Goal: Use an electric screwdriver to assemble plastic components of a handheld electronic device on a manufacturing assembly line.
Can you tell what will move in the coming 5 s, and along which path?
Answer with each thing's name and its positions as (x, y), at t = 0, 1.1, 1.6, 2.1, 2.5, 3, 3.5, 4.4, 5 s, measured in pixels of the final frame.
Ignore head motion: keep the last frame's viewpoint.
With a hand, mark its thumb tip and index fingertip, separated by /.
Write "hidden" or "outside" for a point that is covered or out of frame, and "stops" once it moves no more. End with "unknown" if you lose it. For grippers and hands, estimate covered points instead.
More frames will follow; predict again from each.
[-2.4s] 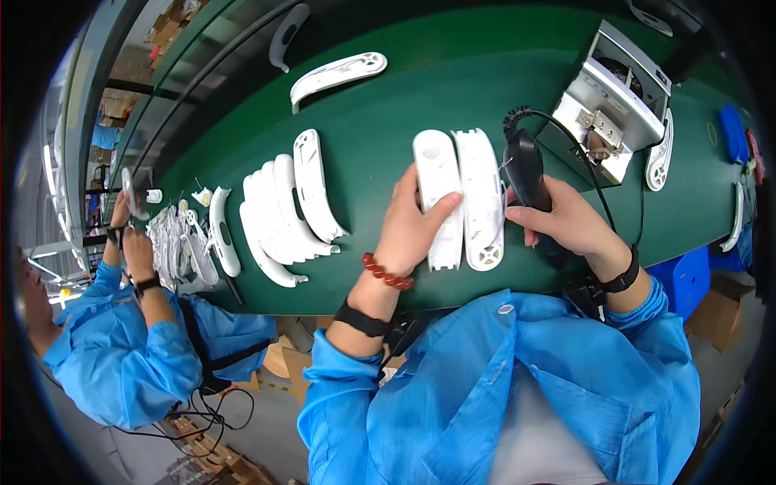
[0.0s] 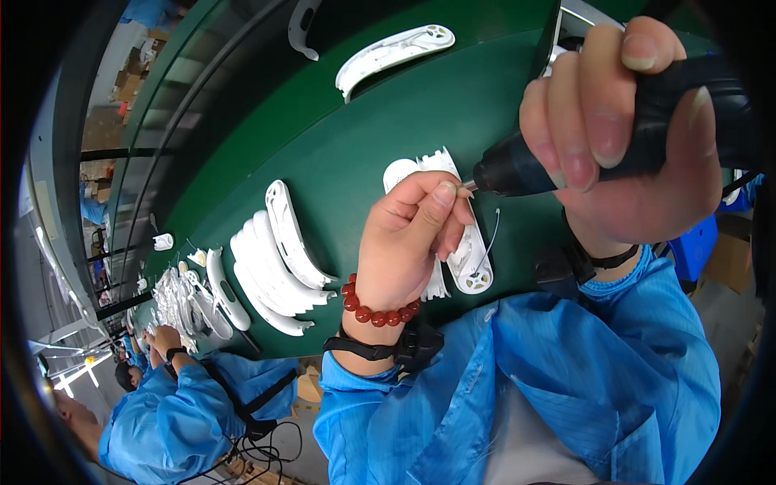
black electric screwdriver: (643, 127) hidden (694, 383) (694, 310) (638, 263) (604, 250) (428, 218) (696, 437) (711, 330)
white curved plastic shell: (403, 179) (403, 179) (403, 179) (403, 179) (413, 214) (318, 240) (335, 237) (711, 347) hidden
white plastic shell with wire: (464, 236) (464, 236) (464, 236) (464, 236) (447, 204) (353, 226) (358, 222) (710, 352) hidden
white curved plastic shell: (390, 52) outside hidden hidden hidden hidden hidden hidden hidden
white plastic shell with wire: (302, 24) outside hidden hidden hidden hidden hidden hidden hidden
white curved plastic shell: (291, 239) (291, 239) (291, 239) (291, 239) (291, 239) (291, 239) (302, 212) (698, 355) hidden
left hand: (439, 190)/(465, 182) (335, 16)/outside (675, 321)/(718, 288) (445, 241)/(410, 207) (462, 236)/(427, 175) (346, 231)/(302, 228) (345, 234)/(320, 213) (696, 339)/(717, 314) (322, 250)/(293, 238)

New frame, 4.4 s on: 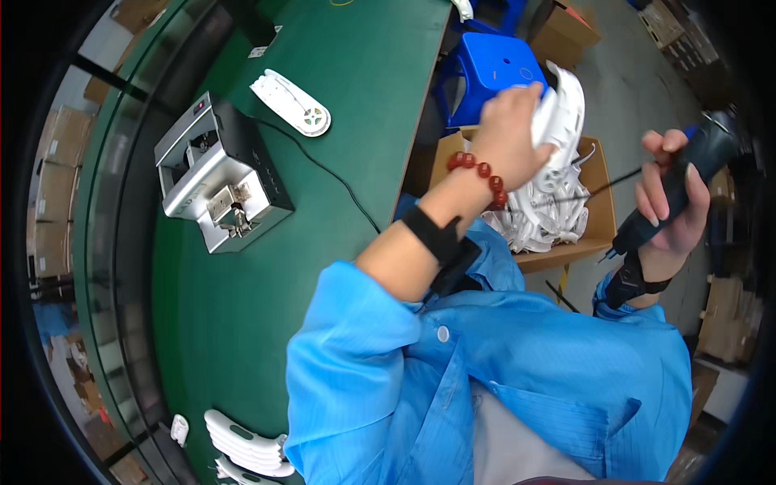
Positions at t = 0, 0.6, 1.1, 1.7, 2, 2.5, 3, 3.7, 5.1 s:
black electric screwdriver: (677, 184) (331, 206) (139, 320) (134, 296) (146, 301) (190, 297) (201, 286) (205, 289) (186, 192)
white curved plastic shell: (240, 435) (240, 435) (245, 409) (246, 410) (273, 349) (299, 330) (298, 331) (298, 330) (293, 317)
left hand: (544, 143)/(532, 96) (239, 406)/(219, 411) (228, 410)/(206, 411) (238, 389)/(217, 403) (287, 366)/(260, 346) (323, 330)/(277, 324) (318, 331)/(279, 326) (317, 329)/(278, 327) (314, 326)/(281, 308)
right hand: (683, 162)/(655, 132) (376, 143)/(308, 82) (127, 330)/(107, 298) (109, 299)/(102, 263) (112, 294)/(113, 268) (188, 305)/(190, 288) (203, 297)/(202, 284) (212, 317)/(220, 309) (179, 194)/(177, 199)

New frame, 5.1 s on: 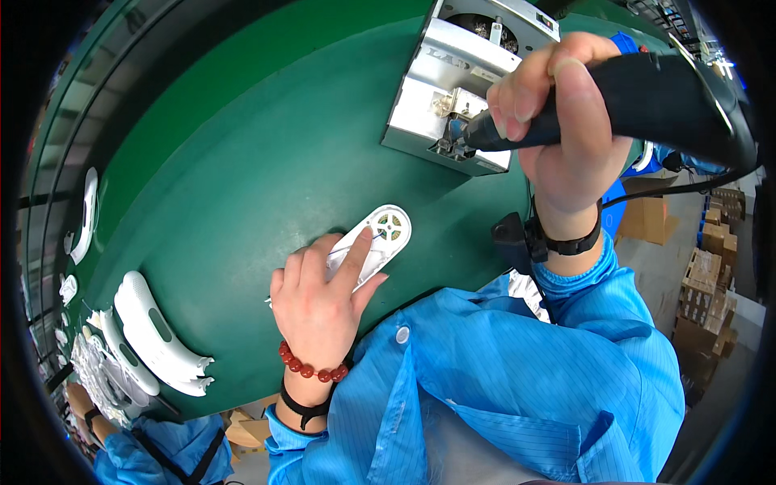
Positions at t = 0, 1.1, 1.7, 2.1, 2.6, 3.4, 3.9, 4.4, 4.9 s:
black electric screwdriver: (606, 107) (507, 247) (640, 112) (637, 112) (486, 243) (438, 180) (662, 68) (672, 47) (732, 161)
white curved plastic shell: (358, 252) (341, 264) (355, 252) (357, 254) (329, 267) (324, 278) (225, 78) outside outside
white plastic shell with wire: (87, 216) (87, 216) (87, 216) (87, 216) (87, 216) (87, 216) (87, 216) (176, 55) (232, 270)
left hand: (374, 280)/(362, 236) (379, 274)/(370, 226) (377, 273)/(364, 227) (378, 275)/(364, 230) (374, 269)/(337, 225) (372, 271)/(339, 232) (284, 92)/(242, 64) (217, 50)/(182, 51) (263, 242)/(250, 218)
right hand: (579, 75)/(555, 62) (450, 268)/(452, 219) (630, 77)/(611, 83) (598, 76)/(582, 81) (474, 250)/(439, 190) (315, 230)/(332, 200) unknown

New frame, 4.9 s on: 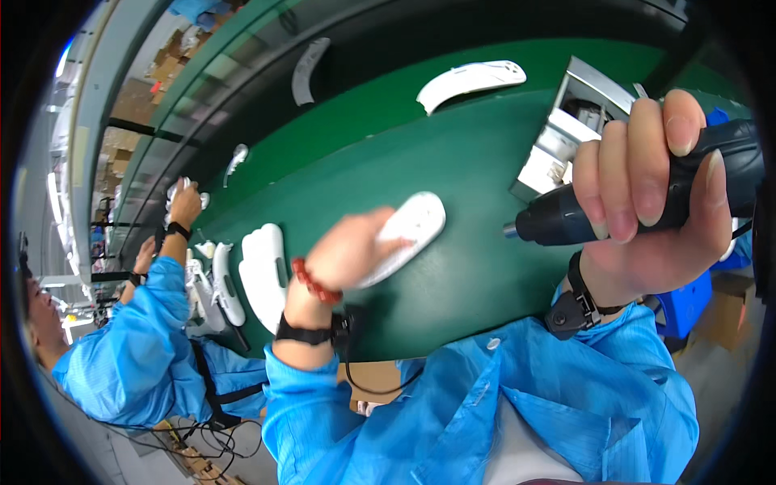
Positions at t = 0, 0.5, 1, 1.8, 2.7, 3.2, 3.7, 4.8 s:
black electric screwdriver: (649, 194) (670, 175) (656, 168) (564, 240) (547, 227) (585, 230) (573, 224) (660, 182)
white plastic shell with wire: (398, 240) (437, 293) (438, 287) (452, 278) stops
white plastic shell with wire: (307, 70) (307, 70) (307, 70) (307, 70) (307, 70) (307, 70) (383, 29) (330, 215)
white curved plastic shell: hidden hidden (256, 151) (256, 151) (256, 151) (256, 151) (256, 151) (363, 226)
left hand: (405, 240)/(397, 220) (447, 324)/(429, 274) (447, 319)/(431, 271) (476, 298)/(460, 260) (470, 288)/(456, 259) (431, 70)/(400, 61) (353, 56)/(343, 51) (341, 266)/(310, 214)
right hand: (720, 165)/(682, 150) (628, 150)/(627, 142) (629, 150)/(622, 137) (532, 236)/(532, 220) (475, 236)/(487, 219) (530, 246)/(534, 220) (535, 237)/(537, 215) (625, 165)/(619, 148)

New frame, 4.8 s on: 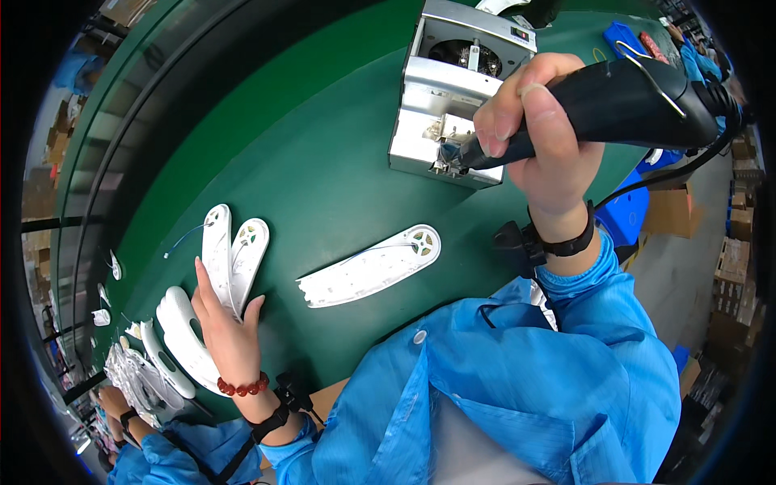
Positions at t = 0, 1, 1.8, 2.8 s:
black electric screwdriver: (588, 109) (545, 189) (531, 231) (518, 224)
white plastic shell with wire: (370, 269) (396, 262) stops
white plastic shell with wire: (217, 257) (225, 282) stops
left hand: (252, 303)/(200, 262) (411, 281)/(386, 236) stops
right hand: (534, 98)/(521, 78) (532, 169)/(508, 158) (499, 238)/(493, 210) (497, 234)/(493, 210)

